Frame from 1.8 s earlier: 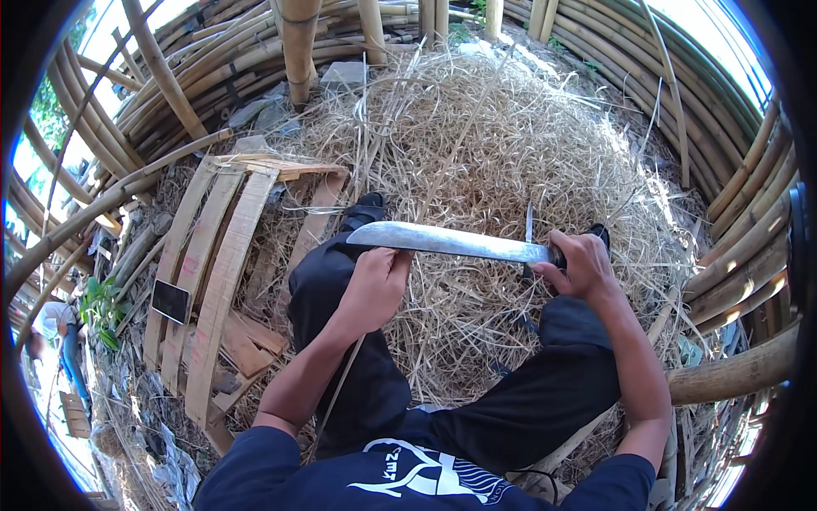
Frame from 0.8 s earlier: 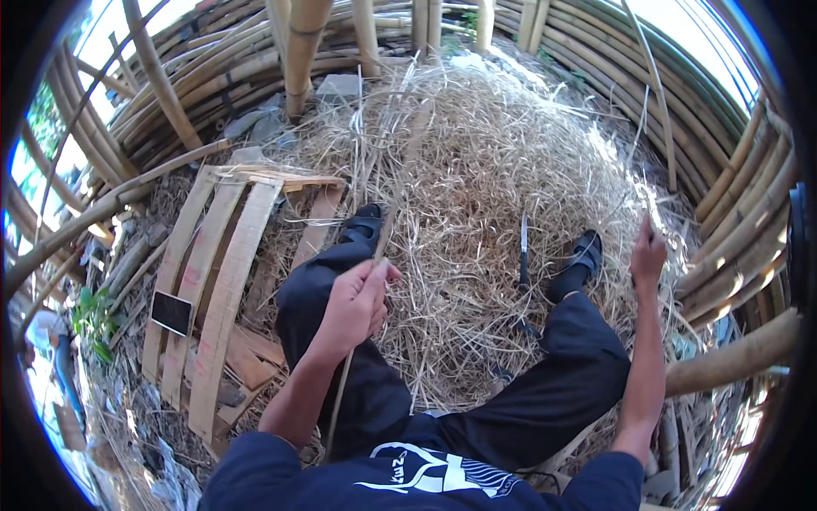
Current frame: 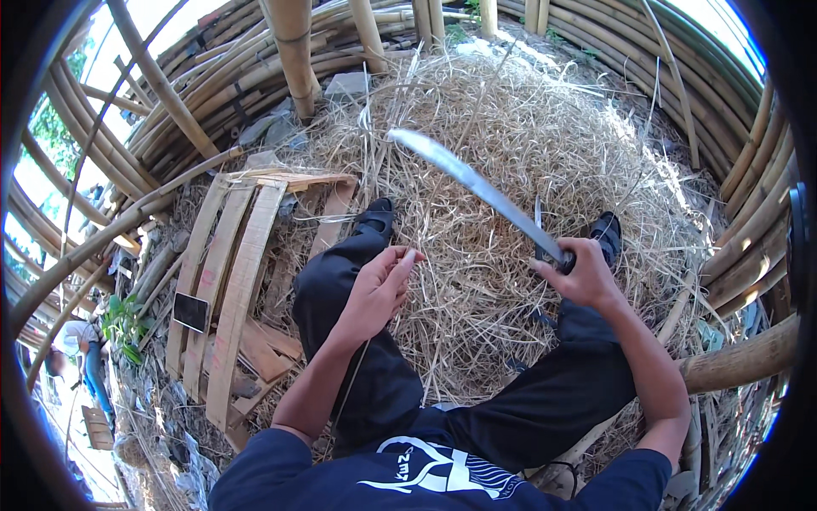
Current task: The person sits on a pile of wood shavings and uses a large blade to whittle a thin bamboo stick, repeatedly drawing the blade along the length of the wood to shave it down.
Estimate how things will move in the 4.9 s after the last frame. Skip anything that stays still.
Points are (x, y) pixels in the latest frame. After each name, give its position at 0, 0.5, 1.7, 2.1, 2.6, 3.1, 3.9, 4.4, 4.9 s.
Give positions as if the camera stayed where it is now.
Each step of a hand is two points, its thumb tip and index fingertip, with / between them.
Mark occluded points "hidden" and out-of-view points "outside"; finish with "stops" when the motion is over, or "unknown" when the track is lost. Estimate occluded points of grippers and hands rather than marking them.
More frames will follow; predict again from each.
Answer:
large steel machete with black handle: (486, 193) (453, 245) (458, 253) (519, 184) (530, 169) (545, 161) (546, 170) (545, 170) (532, 158)
long thin bamboo stick: (410, 250) (393, 257) (394, 265) (397, 268) (400, 265) (402, 269) (414, 269) (407, 248) (400, 241)
left hand: (411, 259)/(423, 260) (402, 261)/(403, 268) (397, 272)/(398, 274) (399, 278)/(399, 281) (397, 282)/(397, 287) (398, 284)/(398, 289) (403, 289)/(402, 295) (399, 275)/(401, 289) (397, 266)/(409, 250)
right hand: (541, 260)/(556, 260) (535, 282)/(539, 270) (544, 268)/(547, 262) (576, 238)/(580, 235) (573, 232)/(579, 232) (583, 226)/(587, 225) (591, 224)/(597, 225) (581, 237)/(588, 232) (570, 237)/(579, 237)

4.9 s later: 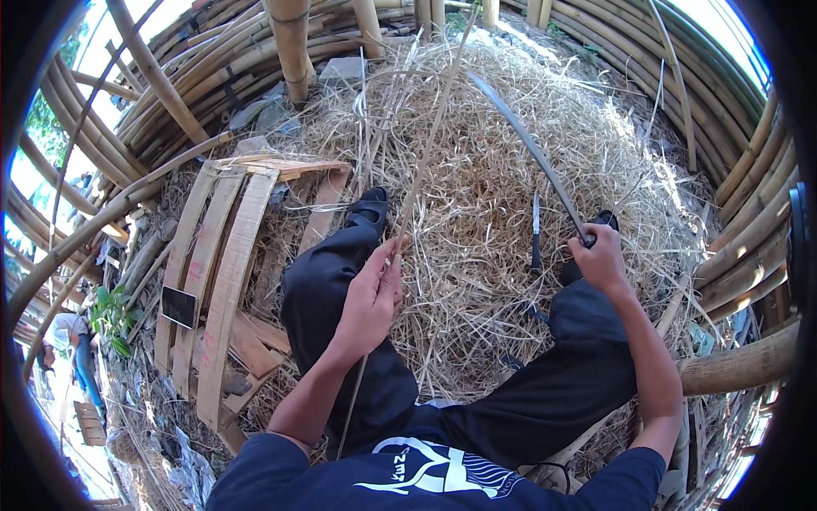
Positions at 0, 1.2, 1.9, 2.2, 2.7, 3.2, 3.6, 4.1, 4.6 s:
large steel machete with black handle: (537, 156) (601, 154) (436, 243) (437, 242) (434, 243) (446, 227) (470, 222) (491, 200) (476, 223)
long thin bamboo stick: (401, 238) (404, 239) (394, 255) (389, 248) (390, 245) (409, 254) (418, 256) stops
left hand: (397, 264)/(409, 248) (394, 278)/(403, 250) (394, 273)/(404, 249) (387, 270)/(396, 246) (392, 270)/(394, 243) (403, 277)/(412, 251) (407, 288)/(413, 258) (413, 289)/(417, 261) (406, 291)/(411, 263)
right hand: (573, 238)/(581, 239) (602, 226)/(609, 231) (529, 269)/(533, 258) (524, 266)/(540, 256) (524, 271)/(532, 265) (530, 252)/(536, 248) (552, 256)/(560, 252) (563, 242)/(570, 241) (561, 246)/(566, 246)

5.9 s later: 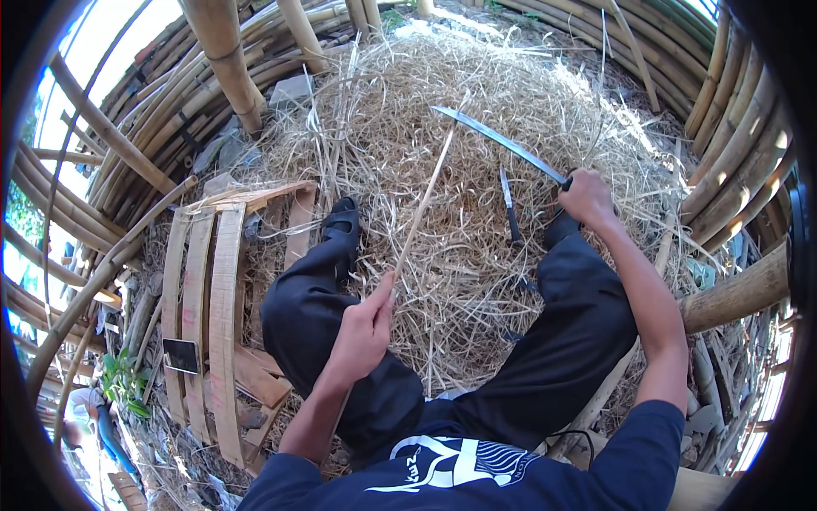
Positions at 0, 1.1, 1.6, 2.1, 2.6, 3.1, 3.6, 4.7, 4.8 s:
large steel machete with black handle: (511, 144) (547, 148) (437, 221) (430, 241) (462, 173) (429, 240) (437, 229) (424, 244) (435, 202)
long thin bamboo stick: (403, 255) (386, 250) (383, 259) (377, 270) (368, 252) (382, 265) (383, 259) (375, 276) (377, 262)
left hand: (389, 301)/(391, 273) (379, 279)/(395, 276) (381, 280)/(392, 266) (380, 278)/(393, 283) (369, 278)/(379, 261) (385, 279)/(395, 262) (384, 281)/(394, 261) (380, 278)/(393, 288) (380, 279)/(394, 276)
right hand: (565, 192)/(576, 190) (562, 196)/(569, 202) (530, 239)/(537, 231) (522, 234)/(527, 224) (545, 213)/(551, 208) (525, 230)/(531, 224) (529, 220)/(534, 214) (518, 229)/(521, 220) (525, 209)/(529, 202)

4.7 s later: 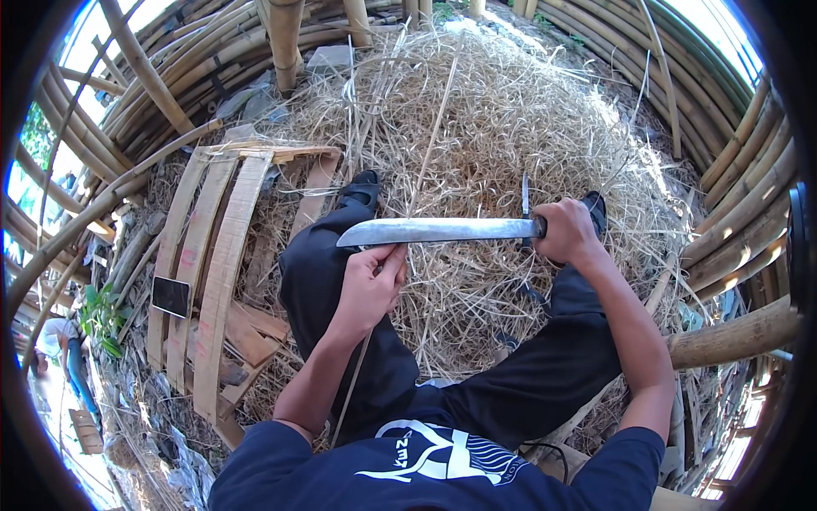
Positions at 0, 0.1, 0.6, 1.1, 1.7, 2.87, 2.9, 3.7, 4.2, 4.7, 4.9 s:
large steel machete with black handle: (447, 229) (465, 191) (446, 197) (466, 176) (459, 203) (503, 164) (493, 172) (523, 175) (502, 185) (476, 195) (466, 212)
long thin bamboo stick: (401, 247) (406, 233) (400, 234) (407, 236) hidden (424, 234) (422, 233) (425, 238) (419, 234) (401, 249) (395, 258)
left hand: (406, 250)/(416, 263) (406, 251)/(420, 251) (401, 255)/(413, 241) (403, 257)/(415, 242) unknown
right hand: (538, 233)/(542, 226) (549, 216)/(553, 211) (533, 227)/(537, 225) (541, 211)/(544, 211) (545, 218)/(548, 215) (568, 215)/(570, 213) (563, 217)/(565, 215) (585, 216)/(585, 213) (569, 224)/(574, 221) (556, 228)/(560, 222) (550, 234)/(556, 227)

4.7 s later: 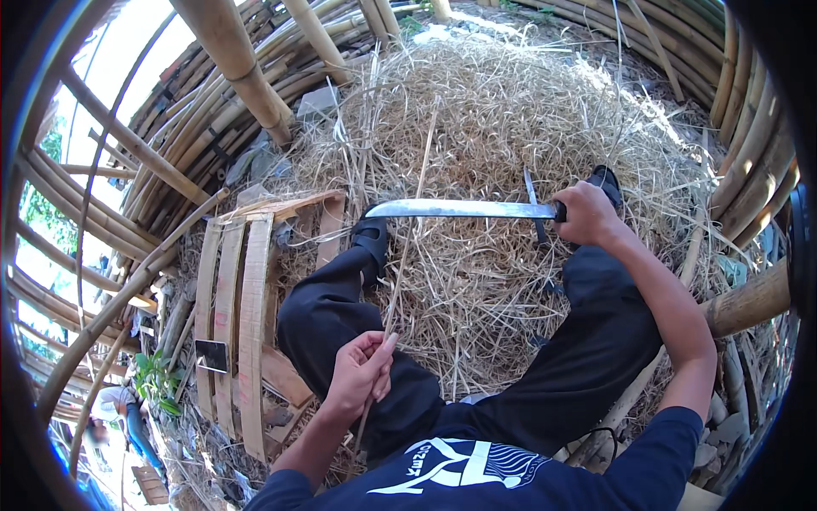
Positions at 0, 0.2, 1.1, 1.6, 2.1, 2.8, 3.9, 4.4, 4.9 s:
large steel machete with black handle: (470, 208) (463, 227) (468, 208) (509, 165) (484, 187) (501, 175) (574, 147) (537, 124) (500, 107)
long thin bamboo stick: (398, 281) (394, 291) (417, 293) (429, 289) (422, 290) (426, 287) (424, 277) (436, 280) (462, 271)
left hand: (388, 340)/(397, 345) (387, 360)/(389, 362) (400, 372)/(410, 364) (405, 369)/(414, 362) (401, 369)/(414, 364) (404, 364)/(416, 359) (404, 368)/(413, 360) (411, 365)/(421, 355) (443, 329)/(454, 311)
right hand: (559, 221)/(563, 213) (554, 229)/(559, 220) (558, 212)/(560, 207) (579, 202)/(585, 200) (568, 212)/(572, 208) (574, 209)/(579, 203) (599, 193)/(607, 194) (560, 200)/(571, 209) (490, 169)/(504, 191)

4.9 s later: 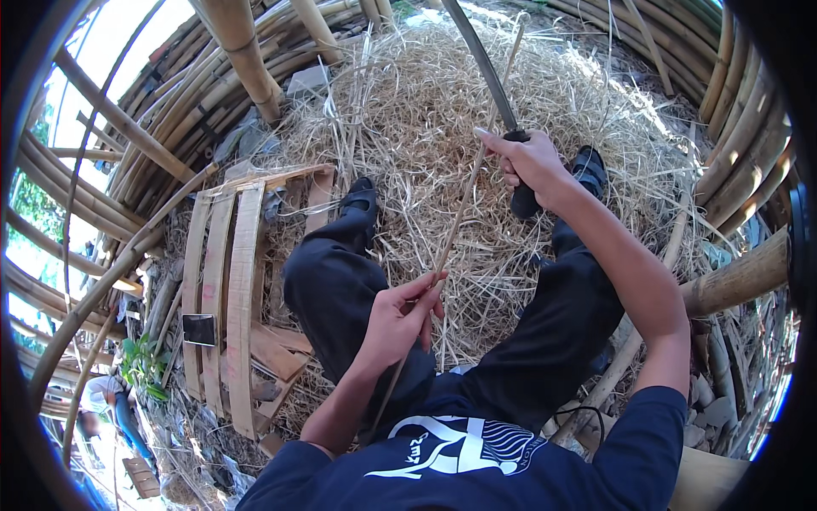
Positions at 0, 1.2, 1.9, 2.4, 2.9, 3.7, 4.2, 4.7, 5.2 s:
large steel machete with black handle: (492, 79) (446, 101) (400, 182) (411, 190) (426, 175) (401, 184) (408, 180) (550, 86) (505, 112)
long thin bamboo stick: (453, 233) (401, 236) (388, 209) (394, 218) (404, 206) (402, 208) (405, 206) (379, 213) (380, 213)
left hand: (435, 290)/(445, 273) (400, 242)/(415, 246) (396, 197)/(406, 204) (404, 205)/(413, 222) (414, 197)/(423, 212) (408, 204)/(414, 203) (411, 207)/(418, 206) (383, 224)/(396, 220) (381, 226)/(395, 219)
right hand: (481, 135)/(493, 157) (467, 152)/(494, 162) (491, 200)/(497, 185) (505, 201)/(504, 183) (513, 179)/(513, 165) (495, 202)/(497, 194) (498, 185)/(501, 177) (562, 120)/(573, 133) (568, 179)/(573, 171)

